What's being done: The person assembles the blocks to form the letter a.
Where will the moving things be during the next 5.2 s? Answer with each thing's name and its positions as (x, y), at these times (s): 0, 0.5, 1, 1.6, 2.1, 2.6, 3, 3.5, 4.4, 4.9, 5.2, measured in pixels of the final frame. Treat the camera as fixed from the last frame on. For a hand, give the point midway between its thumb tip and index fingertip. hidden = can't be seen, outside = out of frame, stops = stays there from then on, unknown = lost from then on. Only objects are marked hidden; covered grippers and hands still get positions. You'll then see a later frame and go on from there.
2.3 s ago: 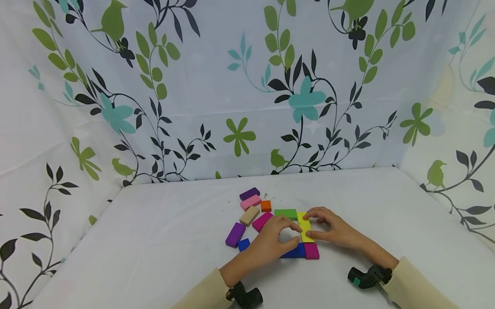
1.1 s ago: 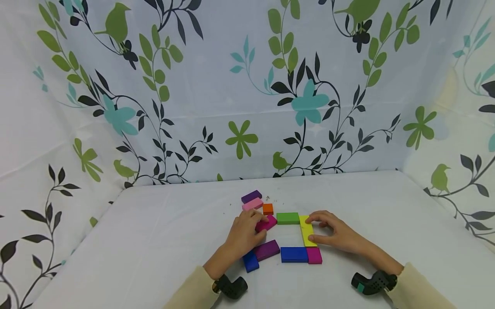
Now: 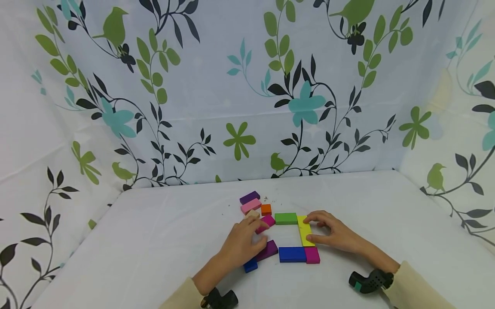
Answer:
left hand: (264, 233) (266, 248) (264, 253) (263, 257) (264, 259) (265, 260) (259, 256) (252, 258) (246, 263) stops

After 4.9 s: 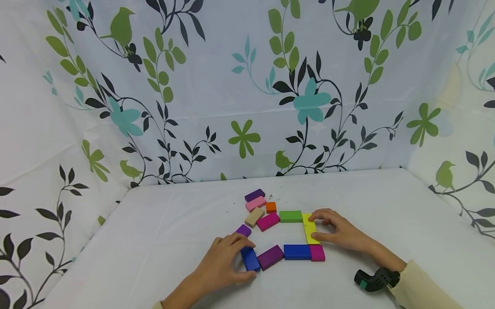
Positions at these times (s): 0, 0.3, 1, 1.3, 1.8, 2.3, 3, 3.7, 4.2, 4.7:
blue rectangular block: (250, 259) (250, 257) (266, 256) (272, 259) (288, 267) (308, 275) (322, 286) (324, 286) (326, 280) (331, 277)
left hand: (251, 259) (251, 257) (266, 257) (273, 260) (289, 267) (308, 276) (323, 288) (320, 285) (321, 281) (325, 279)

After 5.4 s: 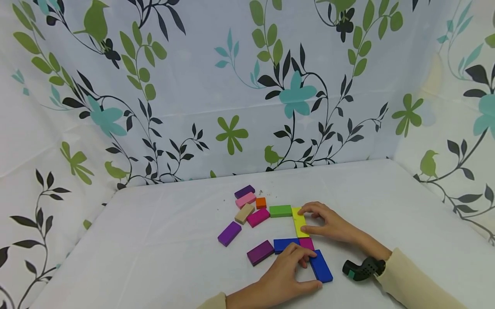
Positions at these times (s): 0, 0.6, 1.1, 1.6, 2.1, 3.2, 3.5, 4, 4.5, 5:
left hand: (316, 270) (316, 275) (318, 286) (300, 283) (284, 276) (243, 245) (238, 243) (230, 238) stops

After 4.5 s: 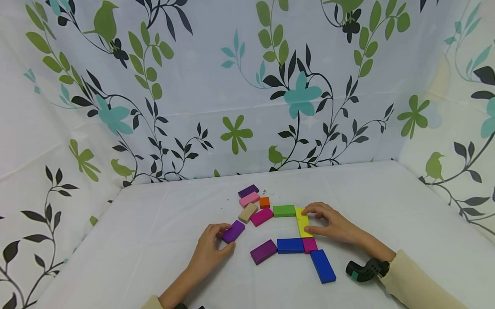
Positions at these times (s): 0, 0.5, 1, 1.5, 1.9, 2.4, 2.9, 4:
bright purple rectangular block: (234, 232) (234, 234) (236, 242) (237, 249) (237, 255) (236, 264) (238, 269) (245, 277)
left hand: (229, 234) (230, 236) (233, 244) (233, 250) (234, 256) (235, 265) (239, 269) (243, 274)

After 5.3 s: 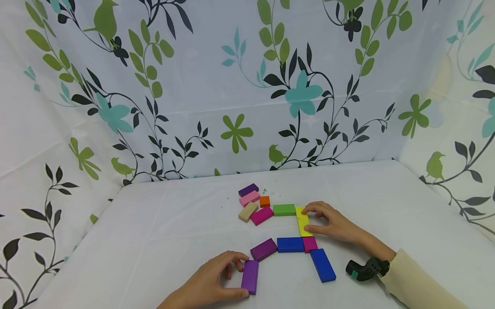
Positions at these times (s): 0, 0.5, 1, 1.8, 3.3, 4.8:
natural wood block: (248, 212) (248, 212) (248, 212) (248, 212) (249, 210) (238, 219)
left hand: (245, 273) (245, 267) (238, 247) (241, 230) (241, 215) (230, 221)

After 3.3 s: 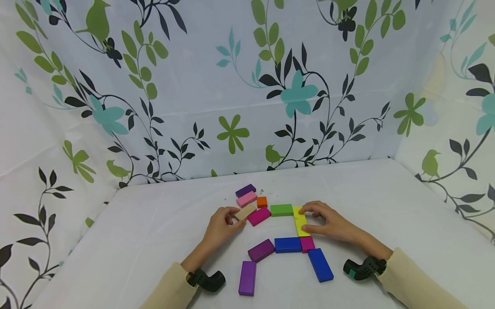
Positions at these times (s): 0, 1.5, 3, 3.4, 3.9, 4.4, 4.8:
natural wood block: (246, 211) (235, 220) (250, 245) (254, 254) (259, 265) (261, 271) (264, 277)
left hand: (238, 216) (227, 222) (240, 246) (245, 255) (250, 265) (251, 269) (253, 276)

